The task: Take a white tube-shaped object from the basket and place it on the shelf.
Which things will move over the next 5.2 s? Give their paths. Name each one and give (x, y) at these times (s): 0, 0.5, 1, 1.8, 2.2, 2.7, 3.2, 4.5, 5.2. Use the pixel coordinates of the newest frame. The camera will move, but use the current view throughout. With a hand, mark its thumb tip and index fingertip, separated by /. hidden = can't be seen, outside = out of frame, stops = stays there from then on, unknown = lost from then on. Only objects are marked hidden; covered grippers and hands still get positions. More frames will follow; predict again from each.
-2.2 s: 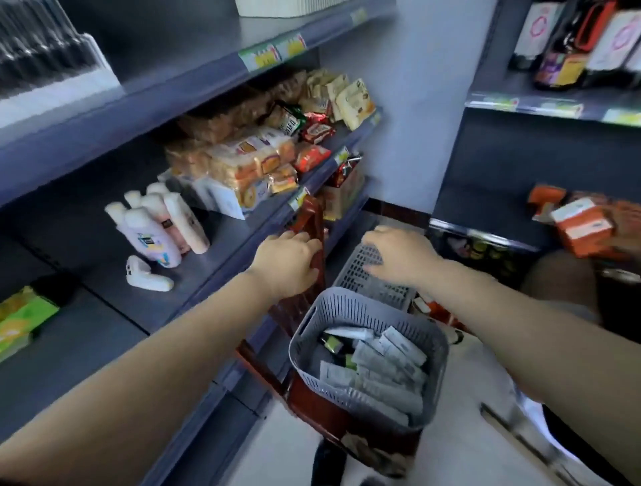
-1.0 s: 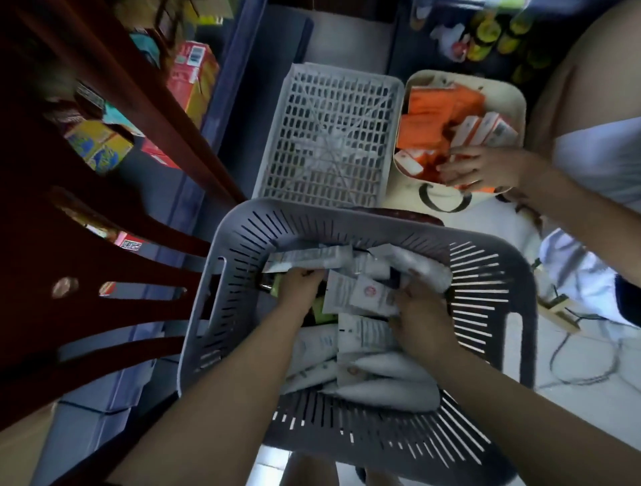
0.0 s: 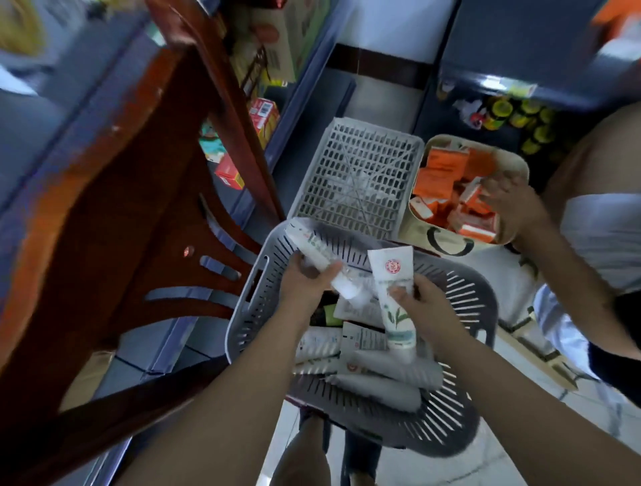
white green-tea cleanser tube: (322, 261) (175, 246) hidden hidden hidden hidden hidden hidden hidden
white green-tea cleanser tube: (395, 301) (355, 198) hidden hidden hidden hidden hidden hidden hidden
left hand: (339, 262)/(321, 254) (215, 178)/(220, 180) unknown
right hand: (390, 284)/(389, 280) (322, 104)/(297, 80) unknown

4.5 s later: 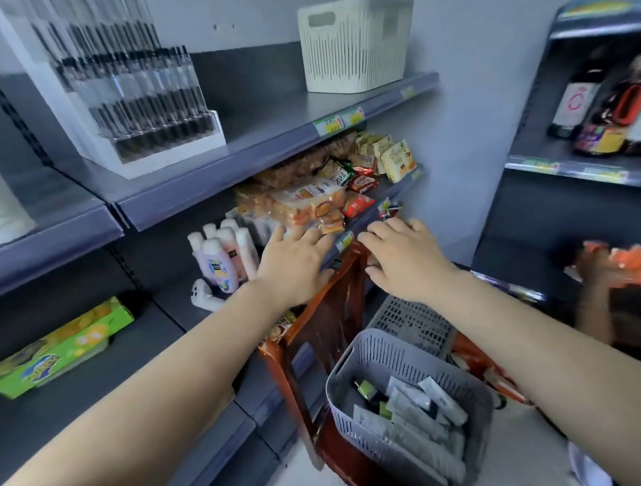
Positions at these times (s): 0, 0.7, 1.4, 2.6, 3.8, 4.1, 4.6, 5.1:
short white tube with blue label: hidden (408, 383) (412, 413) (411, 390) (92, 234) outside hidden hidden
short white tube with blue label: hidden hidden (435, 394) (434, 394) (174, 203) outside hidden hidden
left hand: (335, 264)/(331, 226) (383, 370)/(386, 357) (401, 407)/(397, 394) (411, 373)/(409, 372) (57, 163)/(55, 174) outside unknown
right hand: (362, 264)/(357, 229) (423, 379)/(428, 363) (438, 418)/(450, 399) (431, 392)/(430, 385) (169, 153)/(128, 163) outside unknown

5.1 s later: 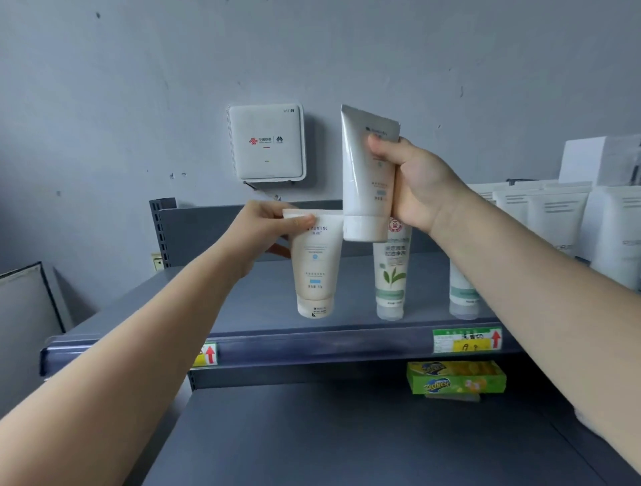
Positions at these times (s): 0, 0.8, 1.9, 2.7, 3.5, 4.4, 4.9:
short white tube with blue label: (316, 263) (325, 291) stops
short white tube with blue label: (368, 174) (327, 174) (323, 230) hidden hidden hidden hidden
left hand: (315, 218)/(316, 224) (302, 207)/(305, 218) (319, 237)/(310, 232) (389, 184)/(385, 168) outside outside outside
right hand: (361, 142)/(362, 136) (321, 149)/(326, 136) (330, 233)/(333, 225) (421, 175)/(424, 161) outside outside outside

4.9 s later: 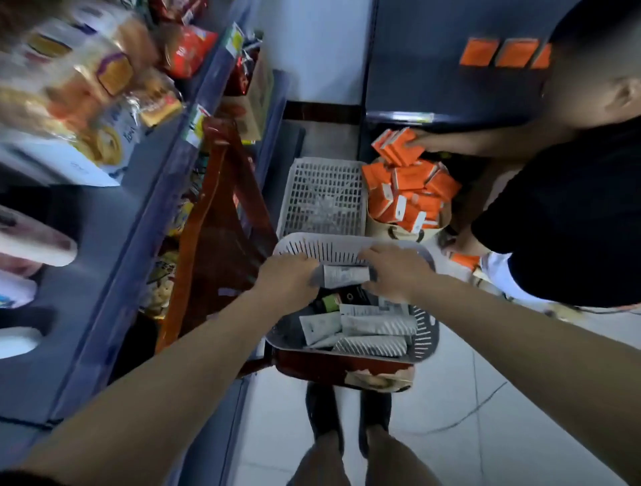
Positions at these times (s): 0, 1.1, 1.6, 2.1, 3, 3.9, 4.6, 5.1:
large white FLORAL tube: hidden (378, 298) (387, 299) (377, 296) (157, 140) hidden hidden hidden
left hand: (315, 276)/(314, 269) (350, 287)/(351, 286) (364, 271)/(368, 273) (366, 272)/(359, 267) unknown
right hand: (361, 279)/(356, 250) (374, 295)/(378, 290) (383, 282)/(386, 280) (376, 277)/(376, 272) unknown

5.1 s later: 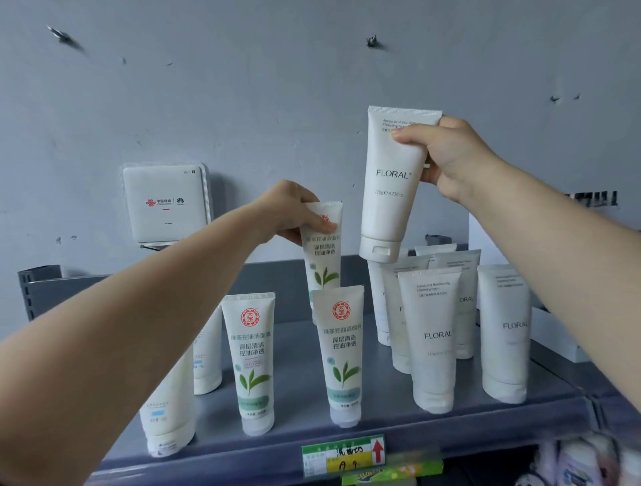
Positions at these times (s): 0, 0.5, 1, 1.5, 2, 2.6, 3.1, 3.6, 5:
white green-tea cleanser tube: (322, 256) (337, 277) (336, 282) (330, 286) stops
large white FLORAL tube: (394, 182) (387, 193) (387, 193) (387, 175) (385, 192) (379, 238) (379, 249) (382, 248) hidden
left hand: (336, 230)/(325, 220) (340, 279)/(340, 279) (337, 289)/(337, 290) (360, 173)/(351, 172) (370, 172)/(367, 166) (364, 230)/(359, 230) (372, 256)/(364, 256) (372, 243)/(354, 245) (507, 278)/(491, 248)
right hand: (390, 136)/(396, 126) (380, 151)/(383, 142) (381, 152)/(384, 143) (383, 137)/(385, 126) (376, 166)/(378, 156) (380, 230)/(373, 230) (384, 259)/(382, 257) (384, 232)/(379, 231) (579, 294)/(557, 256)

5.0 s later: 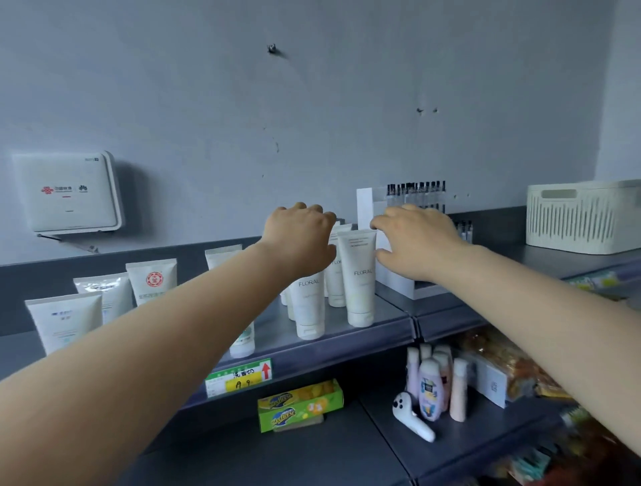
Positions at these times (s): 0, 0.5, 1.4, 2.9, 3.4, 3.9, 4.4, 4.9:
short white tube with blue label: hidden hidden outside outside outside outside outside (427, 284)
white green-tea cleanser tube: hidden hidden hidden outside outside outside outside (442, 281)
left hand: (334, 233)/(330, 215) (488, 262)/(474, 245) outside outside outside outside (558, 302)/(571, 309) (378, 232)/(385, 236)
right hand: (371, 239)/(367, 219) (512, 266)/(501, 243) outside outside outside outside (639, 310)/(629, 305) (435, 230)/(427, 227)

